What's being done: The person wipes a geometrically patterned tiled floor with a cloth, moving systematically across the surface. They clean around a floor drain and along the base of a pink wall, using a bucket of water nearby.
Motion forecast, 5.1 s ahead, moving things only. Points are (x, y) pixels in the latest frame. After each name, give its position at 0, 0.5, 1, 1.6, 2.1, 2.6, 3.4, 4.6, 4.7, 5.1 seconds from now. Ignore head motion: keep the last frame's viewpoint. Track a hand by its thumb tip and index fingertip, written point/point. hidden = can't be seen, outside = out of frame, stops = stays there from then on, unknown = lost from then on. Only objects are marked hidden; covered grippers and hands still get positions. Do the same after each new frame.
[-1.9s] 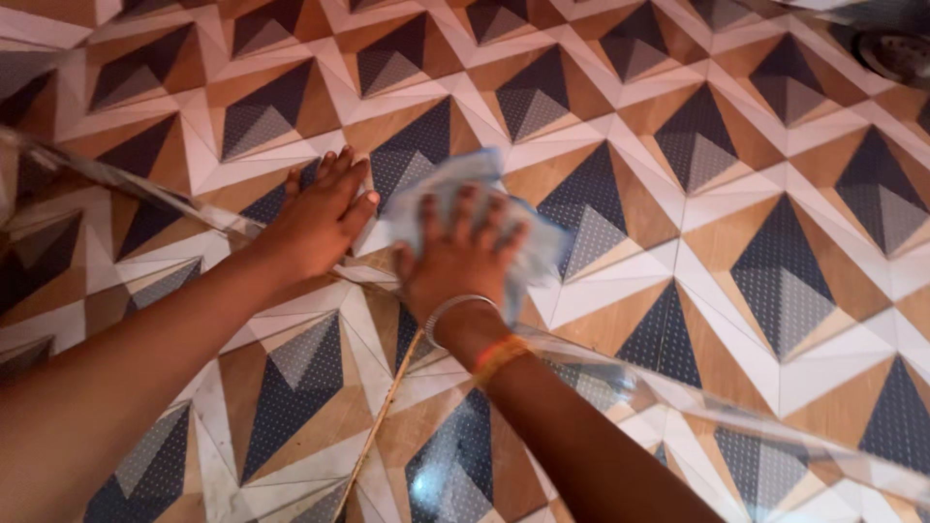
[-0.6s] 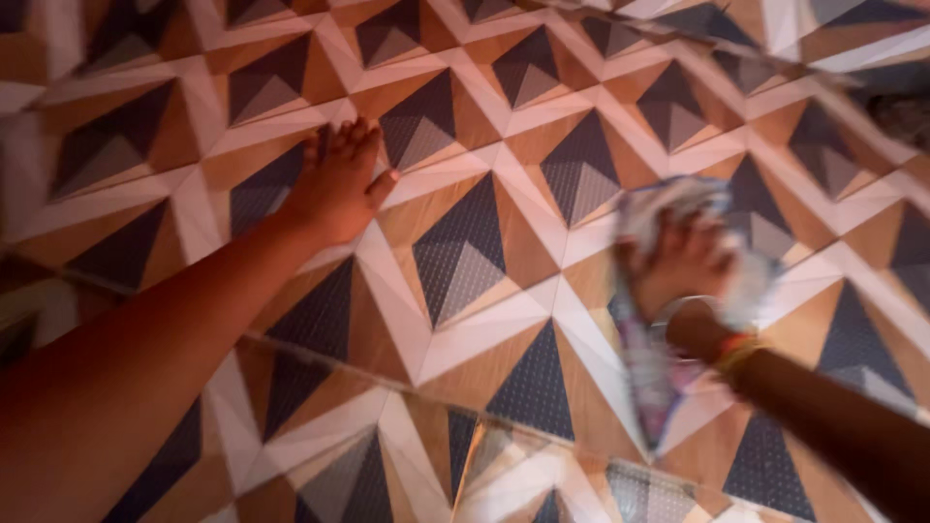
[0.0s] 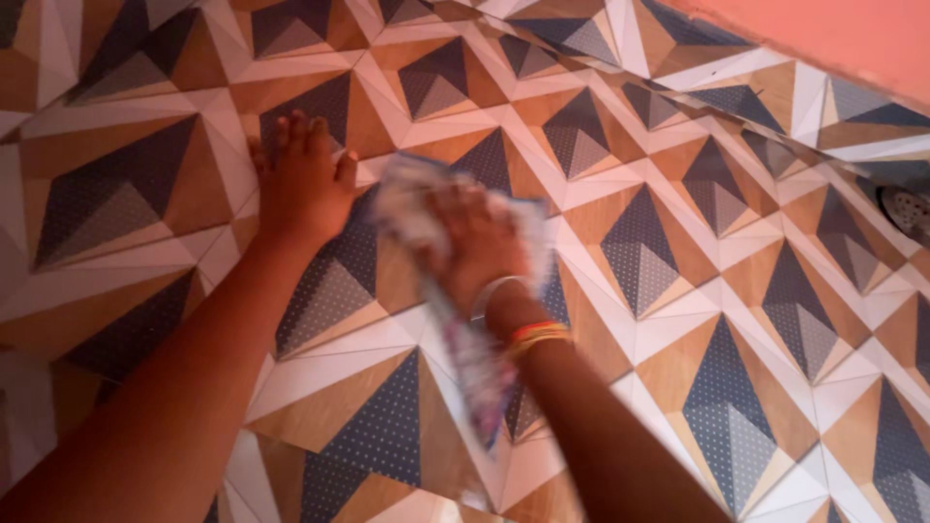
grey cloth with blue trim: (472, 269) (628, 302) (488, 255) (485, 224) (384, 226) (226, 204) (237, 205) (335, 119) (319, 143) (332, 155)
left hand: (351, 157)/(320, 119) (373, 160)/(336, 124) (428, 167)/(401, 144) (402, 149)/(380, 127) (325, 154)/(307, 111) (215, 176)/(250, 120) (224, 159)/(243, 87) (267, 153)/(310, 87) (318, 64)/(340, 16) (376, 53)/(397, 12)
right hand: (420, 246)/(432, 191) (582, 249)/(643, 237) (422, 245)/(439, 181) (429, 217)/(421, 157) (314, 231)/(328, 179) (250, 104)/(260, 87) (152, 202)/(213, 165) (283, 117)/(284, 91) (287, 117)/(289, 99) (300, 78)/(308, 73)

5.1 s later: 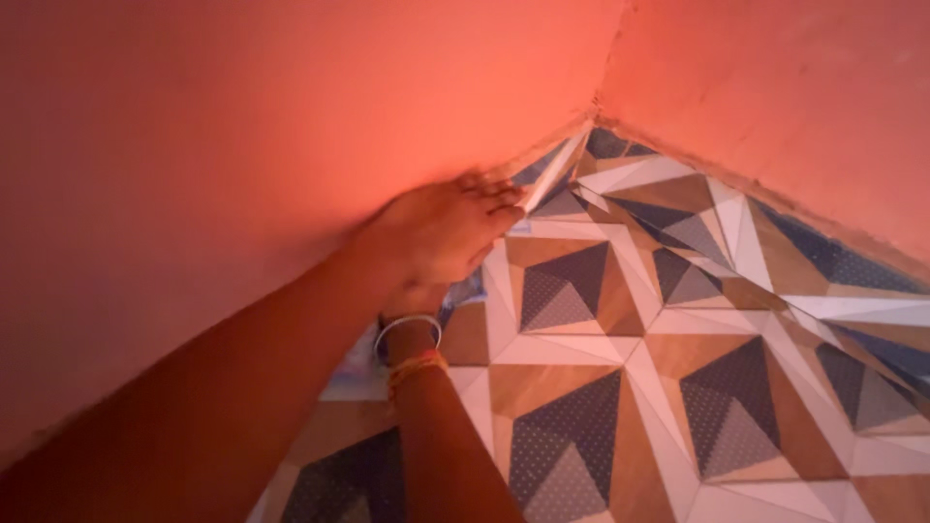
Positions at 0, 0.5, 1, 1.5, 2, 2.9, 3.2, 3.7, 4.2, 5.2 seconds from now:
grey cloth with blue trim: (436, 305) (476, 166) (476, 177) (461, 208) (505, 176) (526, 184) (687, 258) (592, 257) (561, 230) (668, 311)
left hand: (493, 235)/(519, 201) (406, 214)/(439, 168) (401, 228)/(432, 170) (490, 141)/(520, 102) (521, 140)/(528, 72) (469, 147)/(487, 95) (473, 147)/(494, 92) (554, 198)/(584, 140) (487, 232)/(525, 168) (487, 204)/(535, 132)
right hand: (421, 238)/(430, 229) (480, 123)/(491, 126) (452, 147)/(482, 141) (462, 145)/(476, 146) (504, 162)/(527, 113) (513, 180)/(484, 157) (673, 292)/(657, 229) (602, 268)/(599, 236) (570, 236)/(533, 218) (625, 274)/(637, 241)

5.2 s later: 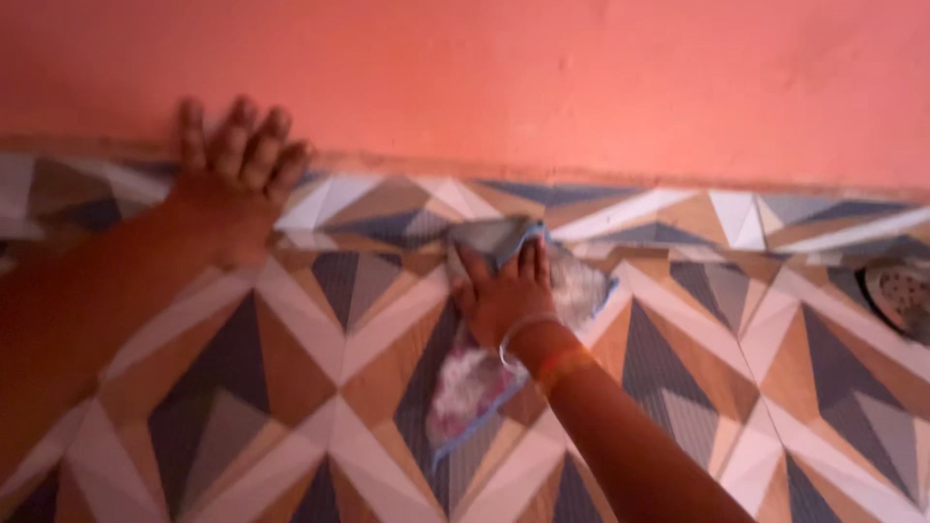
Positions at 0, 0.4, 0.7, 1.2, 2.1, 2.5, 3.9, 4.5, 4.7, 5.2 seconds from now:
grey cloth with blue trim: (509, 312) (497, 303) (496, 299) (517, 346) (603, 216) (524, 226) (672, 232) (599, 249) (579, 267) (584, 276)
left hand: (271, 255)/(297, 150) (254, 220)/(307, 138) (342, 277)/(387, 198) (365, 325)/(393, 248) (479, 196)/(536, 135) (495, 199)/(543, 134) (463, 219)/(502, 127) (461, 204)/(489, 123) (518, 238)/(516, 166) (513, 261)/(497, 227)
right hand: (456, 288)/(458, 245) (448, 274)/(452, 238) (462, 276)/(467, 240) (494, 319)/(499, 288) (670, 184)/(627, 164) (554, 193)/(534, 183) (736, 184)/(729, 186) (550, 224)/(583, 211) (547, 289)/(542, 262) (537, 278)/(548, 238)

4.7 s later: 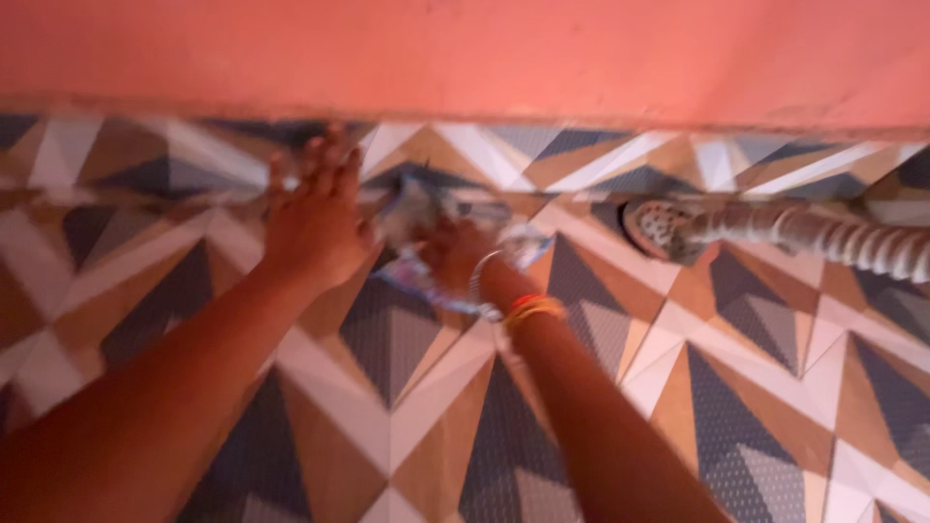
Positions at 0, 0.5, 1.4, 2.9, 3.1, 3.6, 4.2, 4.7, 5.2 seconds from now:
grey cloth with blue trim: (453, 247) (441, 258) (317, 393) (152, 218) (79, 232) (440, 245) outside (397, 479) outside
left hand: (366, 226)/(351, 150) (367, 250)/(352, 215) (236, 347)/(219, 286) (84, 354)/(45, 309) (76, 353)/(42, 307) (79, 346)/(30, 299) outside outside outside
right hand: (419, 274)/(418, 245) (384, 266)/(404, 222) (251, 439)/(286, 344) (94, 218)/(128, 174) (17, 253)/(9, 212) (391, 221)/(409, 196) outside (307, 492)/(354, 387) outside

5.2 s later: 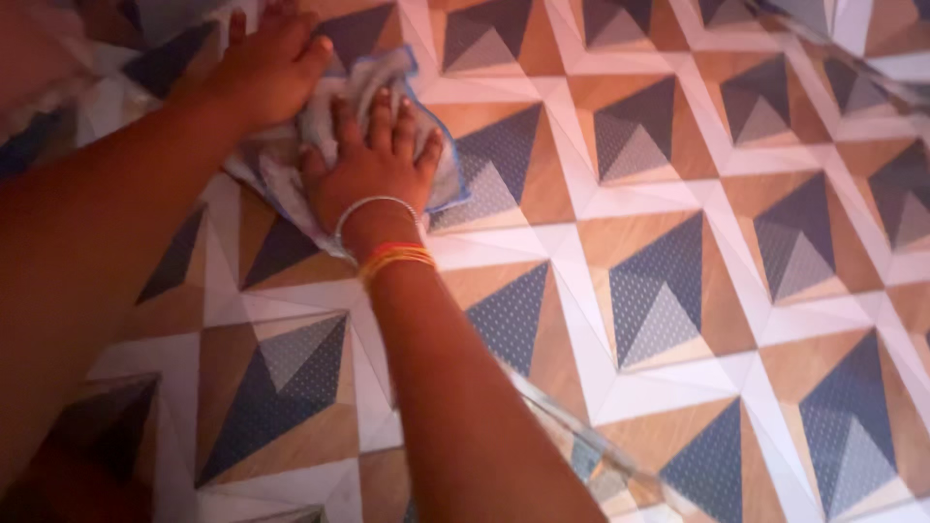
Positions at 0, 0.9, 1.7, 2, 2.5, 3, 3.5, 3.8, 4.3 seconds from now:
grey cloth with blue trim: (356, 157) (510, 167) (638, 86) (673, 94) (781, 231) (772, 283) (650, 287) (712, 302) (670, 296)
left hand: (324, 51)/(317, 20) (520, 82)/(509, 44) (535, 87)/(532, 43) (540, 86)/(538, 41) (531, 72)/(528, 41) (659, 136)/(652, 89) (678, 143)/(674, 110) (688, 158)/(686, 118) (705, 200)/(692, 161)
right hand: (308, 152)/(345, 96) (444, 159)/(510, 114) (588, 76)/(594, 74) (647, 89)/(660, 63) (744, 208)/(776, 209) (734, 275)/(762, 230) (579, 273)/(649, 236) (674, 302)/(709, 249) (615, 280)/(683, 242)

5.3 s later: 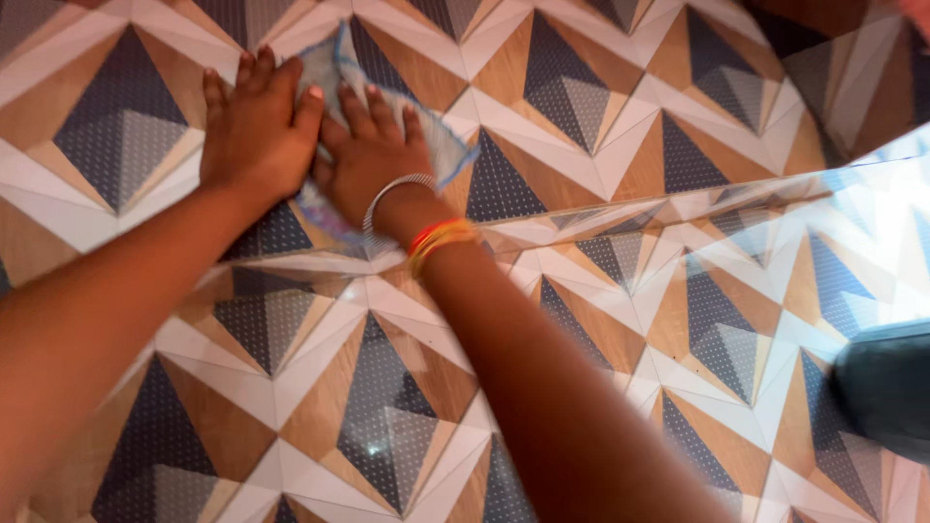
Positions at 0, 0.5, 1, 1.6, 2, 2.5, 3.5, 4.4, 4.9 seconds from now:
grey cloth with blue trim: (371, 145) hidden hidden (504, 146) (523, 159) (359, 176) (433, 169) (497, 163) (460, 163)
left hand: (312, 94)/(289, 56) (300, 118)/(271, 58) (270, 115)/(232, 49) (273, 93)/(256, 48) (161, 150)/(120, 89) (192, 126)/(169, 89) (224, 162)/(189, 111) (198, 171)/(174, 123) (189, 182)/(156, 135)

